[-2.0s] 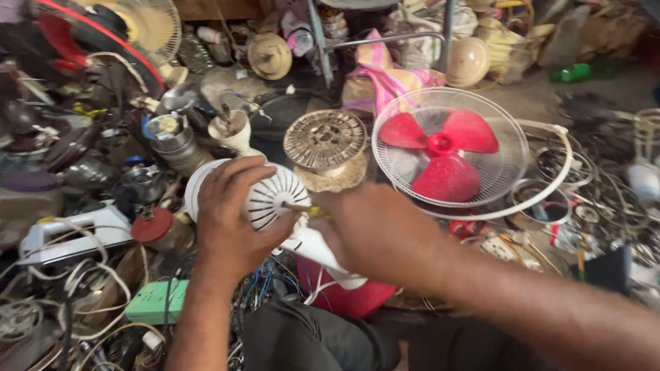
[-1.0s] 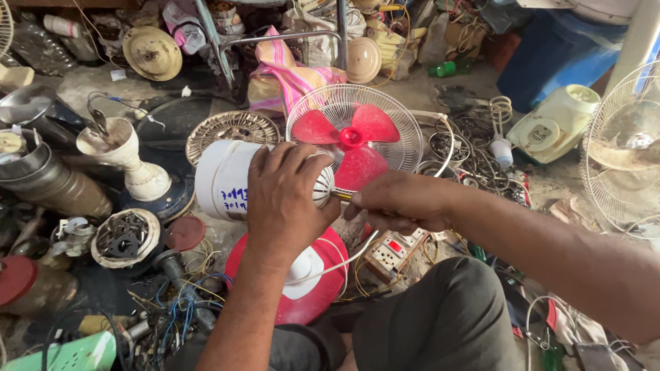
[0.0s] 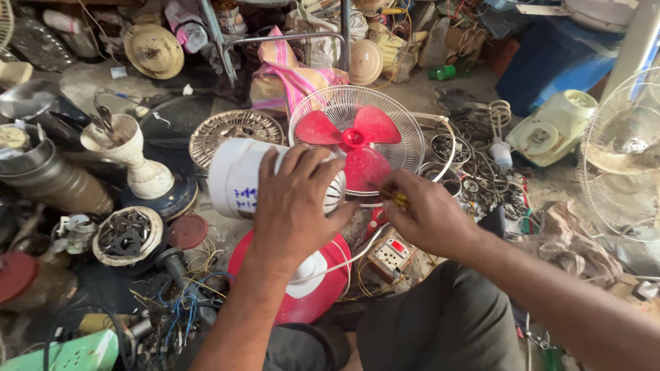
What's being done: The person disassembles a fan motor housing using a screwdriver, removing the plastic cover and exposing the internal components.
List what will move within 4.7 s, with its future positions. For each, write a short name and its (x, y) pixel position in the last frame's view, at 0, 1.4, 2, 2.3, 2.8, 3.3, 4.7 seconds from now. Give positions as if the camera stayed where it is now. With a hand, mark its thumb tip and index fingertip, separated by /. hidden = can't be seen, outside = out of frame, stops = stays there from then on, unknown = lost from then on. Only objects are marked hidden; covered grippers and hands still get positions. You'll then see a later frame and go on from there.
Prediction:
table fan body with motor and red base: (291, 235) (320, 207) (327, 206) (333, 203) (339, 207) (338, 213) (324, 214)
white vented plastic motor cover: (289, 181) (467, 192) (451, 190) (460, 185) (448, 185) (447, 186) (402, 205)
screwdriver with yellow shaft and green handle: (398, 199) hidden (479, 239) stops
left hand: (351, 205)/(340, 162) (280, 155)/(283, 155) (298, 150)/(298, 148) (312, 149)/(311, 133) (371, 179)/(367, 158) (368, 185)/(363, 180) (333, 148)/(331, 137)
right hand: (380, 214)/(378, 182) (481, 185)/(436, 173) (485, 187)/(434, 177) (492, 191)/(439, 174) (481, 184)/(436, 176) (478, 185)/(436, 179) (408, 209)/(432, 187)

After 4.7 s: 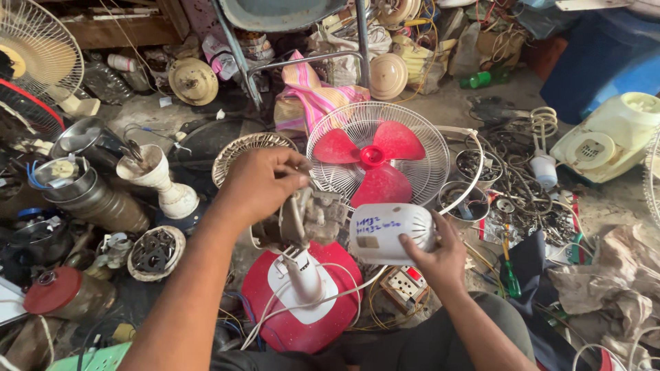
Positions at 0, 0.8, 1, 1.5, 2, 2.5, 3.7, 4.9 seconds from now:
table fan body with motor and red base: (296, 247) (292, 242) (289, 242) (277, 249) stops
white vented plastic motor cover: (392, 233) (365, 246) stops
left hand: (305, 179)/(305, 167) (215, 196)/(221, 187) (217, 194)/(222, 189) (211, 190)/(221, 188) (217, 194)/(227, 192) (218, 193)/(226, 190) (210, 189)/(225, 196) (202, 191)/(222, 199)
right hand: (402, 236)/(433, 211) (376, 251)/(387, 223) (382, 248)/(394, 226) (362, 223)/(373, 197) (301, 236)/(318, 182) (298, 241)/(315, 184) (304, 241)/(319, 187) (308, 234)/(325, 178)

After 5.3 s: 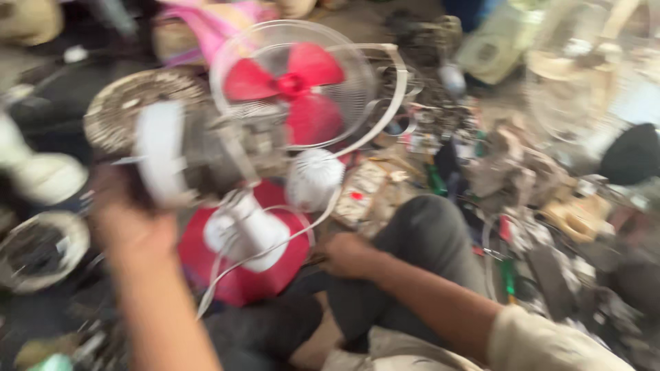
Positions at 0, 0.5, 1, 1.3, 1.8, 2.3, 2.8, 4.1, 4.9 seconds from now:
table fan body with motor and red base: (232, 198) (240, 196) (248, 195) (253, 194) (241, 186) (247, 189) (248, 189) (248, 196) (248, 196)
red-handled wire stripper: (495, 239) (495, 239) (495, 239) (495, 239) (505, 229) (572, 163) (450, 306) (376, 308) (376, 308)
white fan power cord: (284, 243) (284, 243) (284, 243) (284, 243) (284, 243) (284, 243) (284, 243) (284, 243) (302, 237)
right hand: (322, 264)/(309, 253) (309, 277)/(304, 272) (434, 203)/(437, 190) (501, 252)/(516, 241) (510, 243)/(515, 240) (605, 176)/(605, 171) (460, 262)/(436, 247) (384, 190)/(379, 180) (418, 145)/(414, 142)

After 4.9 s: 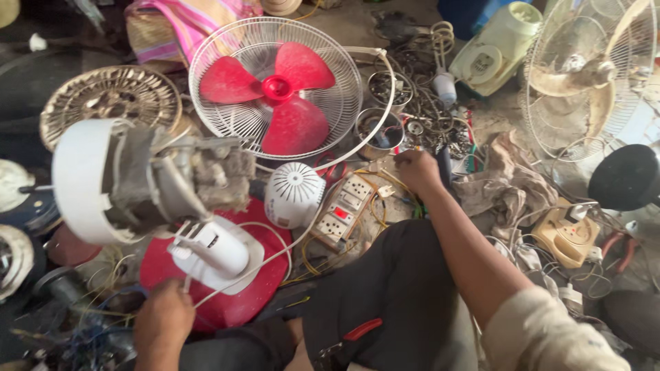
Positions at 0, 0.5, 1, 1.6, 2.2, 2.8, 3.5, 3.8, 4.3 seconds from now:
table fan body with motor and red base: (191, 227) (191, 227) (191, 227) (191, 227) (191, 227) (191, 227) (191, 227) (191, 227) (195, 245)
white fan power cord: (273, 258) (280, 263) (293, 270) (306, 286) (320, 285) (325, 287) (319, 291) (316, 294) (314, 293)
left hand: (185, 291)/(179, 284) (186, 293)/(177, 287) (188, 293)/(183, 286) (191, 292)/(185, 287) (183, 282)/(179, 276) (203, 263)/(202, 248) (135, 255)/(124, 234) (37, 221)/(56, 206) (58, 195)/(64, 183)
right hand: (401, 168)/(397, 164) (383, 182)/(374, 173) (384, 148)/(379, 141) (364, 198)/(361, 189) (378, 199)/(364, 198) (374, 209)/(370, 196) (367, 211)/(365, 201) stops

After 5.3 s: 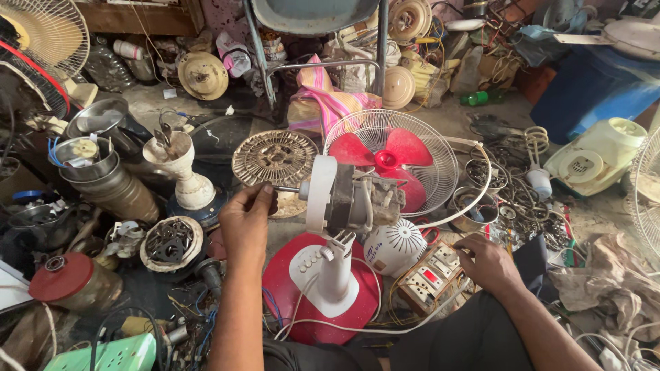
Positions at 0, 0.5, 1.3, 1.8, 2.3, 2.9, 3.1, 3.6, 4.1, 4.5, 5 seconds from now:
white fan power cord: (392, 331) (388, 333) (385, 332) (397, 336) (392, 337) (389, 326) (347, 332) stops
left hand: (267, 188)/(271, 185) (273, 187)/(274, 179) (264, 188)/(263, 183) (287, 242)/(285, 237) (298, 277)/(298, 269) (298, 275)/(297, 266) (280, 245)/(281, 244) (271, 184)/(283, 187) (268, 183)/(278, 183) (262, 187)/(271, 178) (261, 175)/(271, 177)
right hand: (458, 253)/(456, 246) (455, 254)/(454, 246) (465, 248)/(466, 238) (471, 259)/(470, 245) (446, 261)/(454, 250) (449, 231)/(446, 225) (420, 265)/(417, 240) (435, 262)/(423, 229) (430, 259)/(427, 231) (433, 258)/(430, 230) (434, 255)/(431, 228)

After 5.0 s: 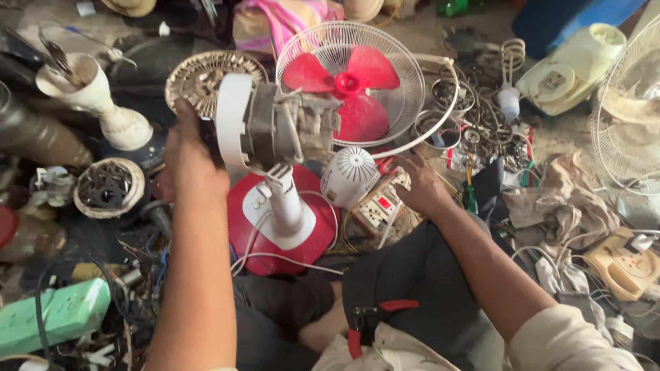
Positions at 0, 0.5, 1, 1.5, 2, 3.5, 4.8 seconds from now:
table fan body with motor and red base: (278, 173) (276, 173) (274, 173) (278, 176) (271, 163) (250, 150) (247, 152)
left hand: (183, 105)/(200, 107) (178, 115)/(188, 104) (190, 112)/(235, 105) (203, 116)/(250, 103) (206, 118)/(229, 106) (252, 125)/(214, 105) (266, 137)/(230, 135)
right hand: (398, 188)/(396, 159) (397, 185)/(394, 162) (347, 206)/(348, 176) (254, 190)/(279, 166) (266, 187)/(269, 153) (255, 134)/(281, 121) (310, 204)/(305, 184)

